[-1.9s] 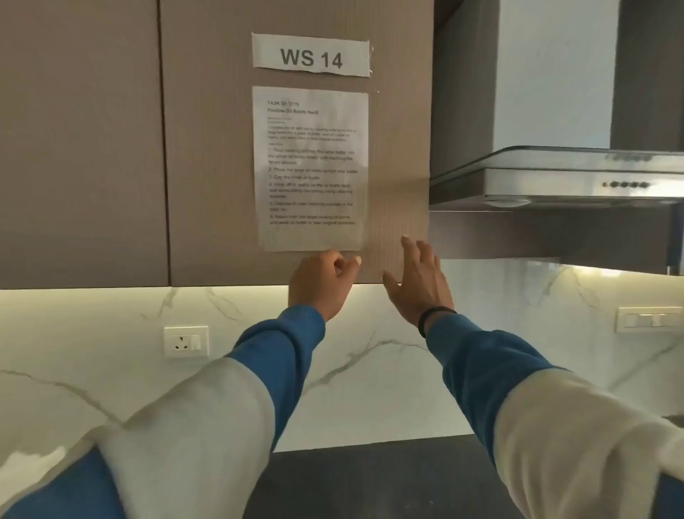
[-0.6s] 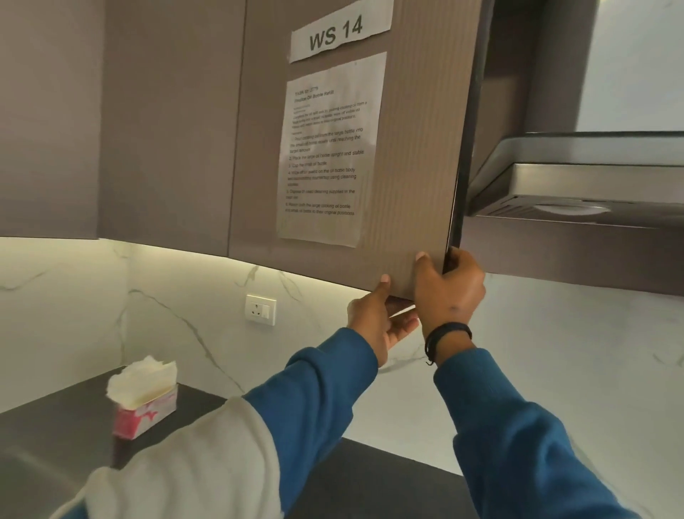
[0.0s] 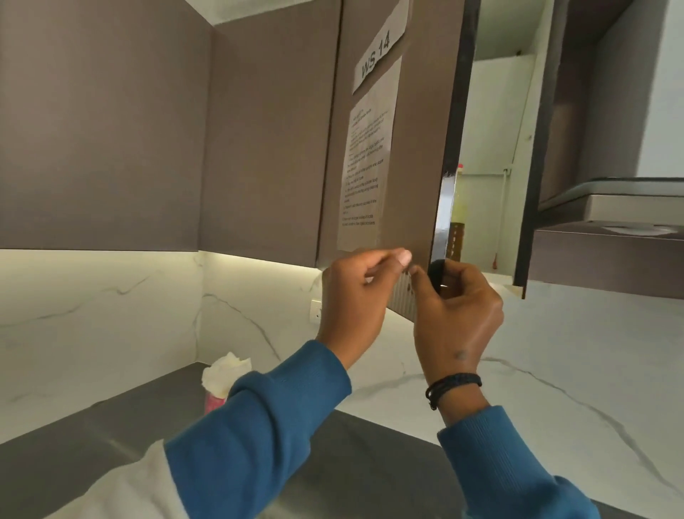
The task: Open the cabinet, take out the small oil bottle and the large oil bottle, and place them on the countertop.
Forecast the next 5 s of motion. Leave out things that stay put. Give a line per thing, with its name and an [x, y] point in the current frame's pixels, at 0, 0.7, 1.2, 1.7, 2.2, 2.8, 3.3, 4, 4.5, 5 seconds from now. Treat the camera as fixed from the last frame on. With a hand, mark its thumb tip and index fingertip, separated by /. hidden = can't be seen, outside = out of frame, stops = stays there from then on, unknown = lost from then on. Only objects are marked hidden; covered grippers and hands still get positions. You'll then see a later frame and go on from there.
brown cabinet door with paper sign: [390, 134] [253, 99] [224, 108] [218, 137] stops
small glass oil bottle: hidden [379, 240] [379, 240] [379, 240] [379, 240] [379, 240] [381, 242] [378, 252] [364, 359] [344, 432]
black lid with yellow brush: hidden [381, 217] [381, 217] [381, 217] [381, 217] [381, 217] [384, 218] [381, 222] [366, 339] [344, 420]
left hand: [401, 253]/[403, 249] [185, 231]/[180, 227] [103, 234]/[98, 227] [164, 240]/[165, 228] [325, 261]/[329, 258] [374, 241]/[362, 228] [385, 241]/[374, 242] [387, 245]/[368, 236] [370, 371]/[356, 355] [343, 463]/[336, 440]
right hand: [417, 261]/[432, 261] [172, 281]/[195, 242] [100, 275]/[123, 232] [166, 270]/[189, 236] [347, 262]/[344, 251] [388, 233]/[401, 226] [379, 235]/[387, 234] [379, 243]/[384, 242] [365, 369]/[368, 356] [341, 455]/[349, 441]

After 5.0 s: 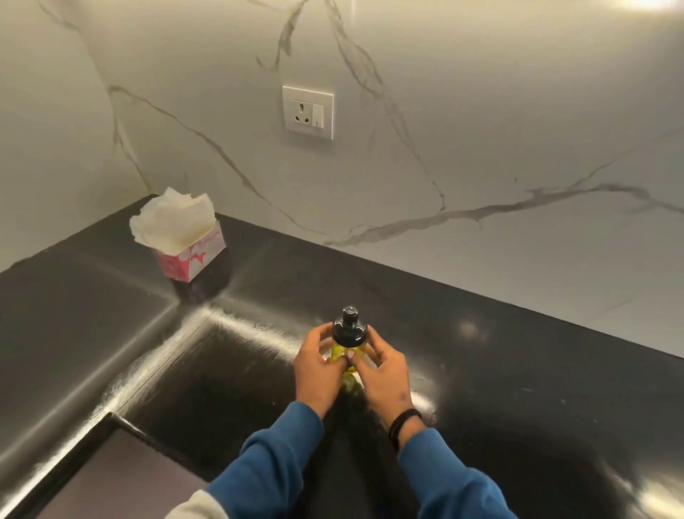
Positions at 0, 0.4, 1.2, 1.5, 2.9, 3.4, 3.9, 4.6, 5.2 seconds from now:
large plastic oil bottle: outside outside outside outside outside outside [611, 180] [483, 369] [486, 378]
red bottle cap: hidden hidden hidden hidden hidden hidden outside [520, 313] [529, 333]
left hand: [350, 358]/[339, 327] [342, 359]/[334, 328] [349, 283]/[343, 264] [431, 68]/[428, 28] unknown
right hand: [346, 352]/[359, 324] [342, 355]/[355, 328] [353, 279]/[373, 259] [445, 55]/[471, 40] outside unknown

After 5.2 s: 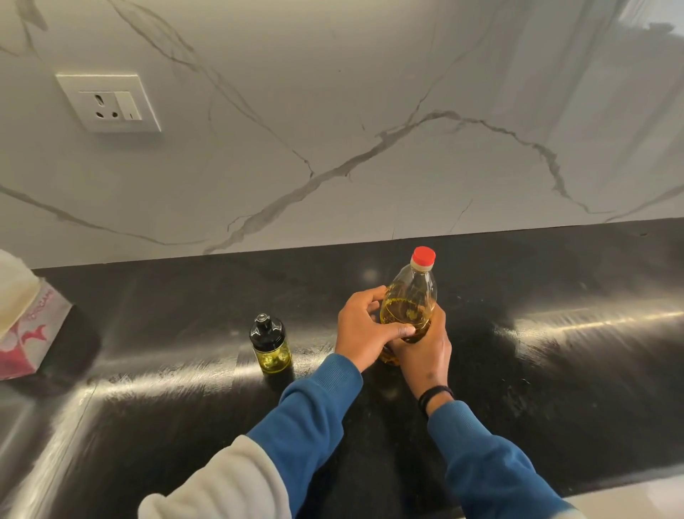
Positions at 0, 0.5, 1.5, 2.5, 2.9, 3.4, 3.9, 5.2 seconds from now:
left hand: [414, 327]/[388, 290] [395, 300]/[369, 273] unknown
right hand: [386, 330]/[417, 300] [390, 316]/[445, 280] unknown

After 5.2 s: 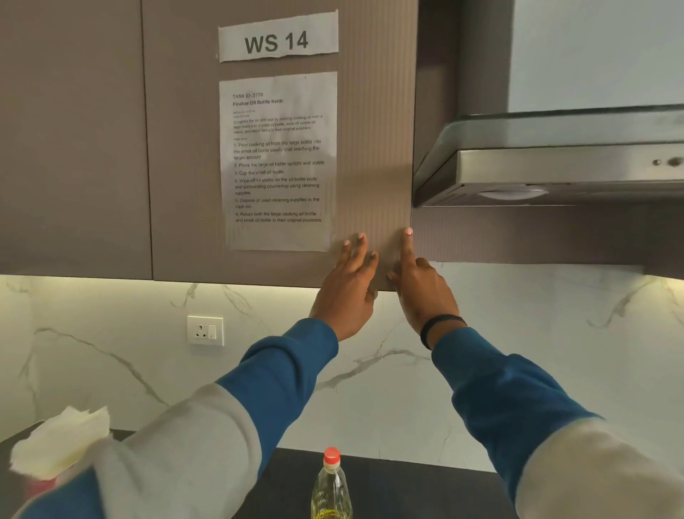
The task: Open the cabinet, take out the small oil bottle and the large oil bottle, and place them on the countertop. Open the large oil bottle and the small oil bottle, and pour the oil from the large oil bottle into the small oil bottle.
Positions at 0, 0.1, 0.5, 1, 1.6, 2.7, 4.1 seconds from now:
brown cabinet door with paper sign: [280, 134] [279, 138] [282, 162] [284, 238] [284, 238] hidden hidden
large plastic oil bottle: [330, 495] [330, 495] [330, 495] [330, 495] outside outside [326, 495]
red bottle cap: [331, 455] [331, 455] [331, 455] [331, 455] [332, 450] [336, 439] outside
left hand: [371, 286]/[372, 249] [370, 288]/[372, 252] [366, 296]/[370, 263] [328, 410]/[319, 367] [337, 479]/[333, 479] [353, 471]/[349, 459] outside
right hand: [390, 274]/[409, 229] [390, 277]/[409, 232] [391, 285]/[410, 241] [340, 397]/[355, 363] [321, 447]/[332, 450] [328, 442]/[329, 435] outside

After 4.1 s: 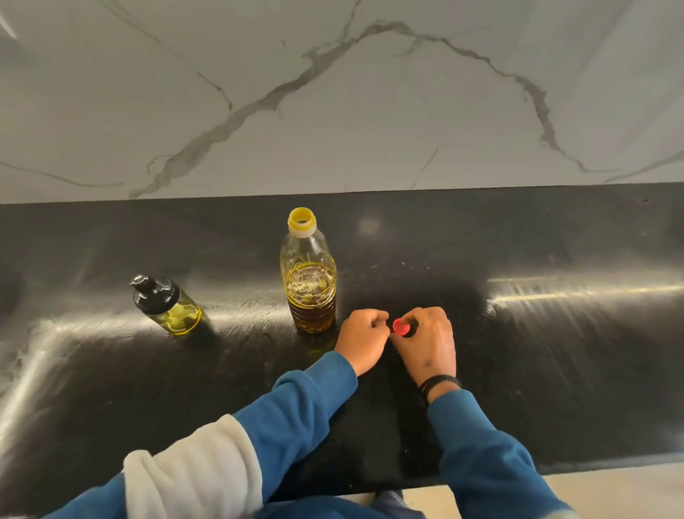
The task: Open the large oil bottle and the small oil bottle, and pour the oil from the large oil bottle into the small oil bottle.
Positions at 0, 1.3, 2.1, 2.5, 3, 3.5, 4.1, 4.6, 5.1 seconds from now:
small glass oil bottle: [175, 311] [167, 303] [168, 303] [167, 302] [166, 301] [178, 291] [176, 291] stops
black lid with yellow brush: [149, 289] [140, 290] [146, 290] [146, 286] [149, 284] [153, 262] [159, 250] [170, 246] [150, 253]
left hand: [381, 326]/[387, 312] [166, 295]/[136, 282] [168, 295]/[143, 284] [168, 294]/[142, 282] [173, 295]/[138, 280] [176, 304]/[126, 286] [187, 290]/[160, 269] stops
right hand: [392, 330]/[399, 325] [109, 281]/[140, 273] [126, 282]/[144, 278] [129, 286]/[141, 279] [142, 284]/[136, 280] [144, 261]/[139, 254] [144, 235]/[148, 232] [155, 229]/[164, 233] [149, 250]/[139, 239]

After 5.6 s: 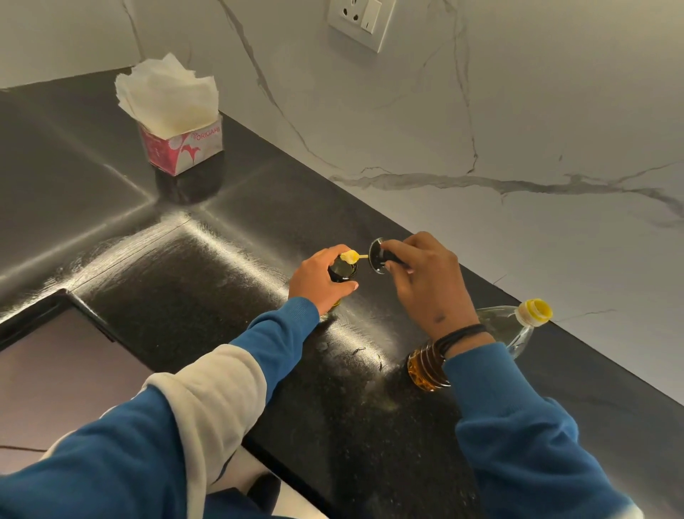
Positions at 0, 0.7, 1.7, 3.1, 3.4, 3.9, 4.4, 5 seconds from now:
large plastic oil bottle: [479, 342] [479, 342] [479, 342] [478, 345] [470, 345] [468, 337] [448, 307] [380, 322]
black lid with yellow brush: [381, 256] [391, 286] [398, 325] [397, 332] [397, 332] [397, 332] hidden hidden
left hand: [357, 284]/[352, 254] [360, 288]/[350, 248] [389, 329]/[396, 327] [508, 364]/[473, 306] [500, 379]/[481, 320] [499, 370]/[477, 315] [488, 337]/[451, 282] [409, 323]/[377, 278]
right hand: [395, 264]/[382, 247] [397, 290]/[394, 270] [391, 332]/[382, 337] [458, 389]/[459, 404] [450, 381]/[478, 345] [442, 371]/[473, 346] [420, 337]/[467, 291] [349, 341]/[406, 280]

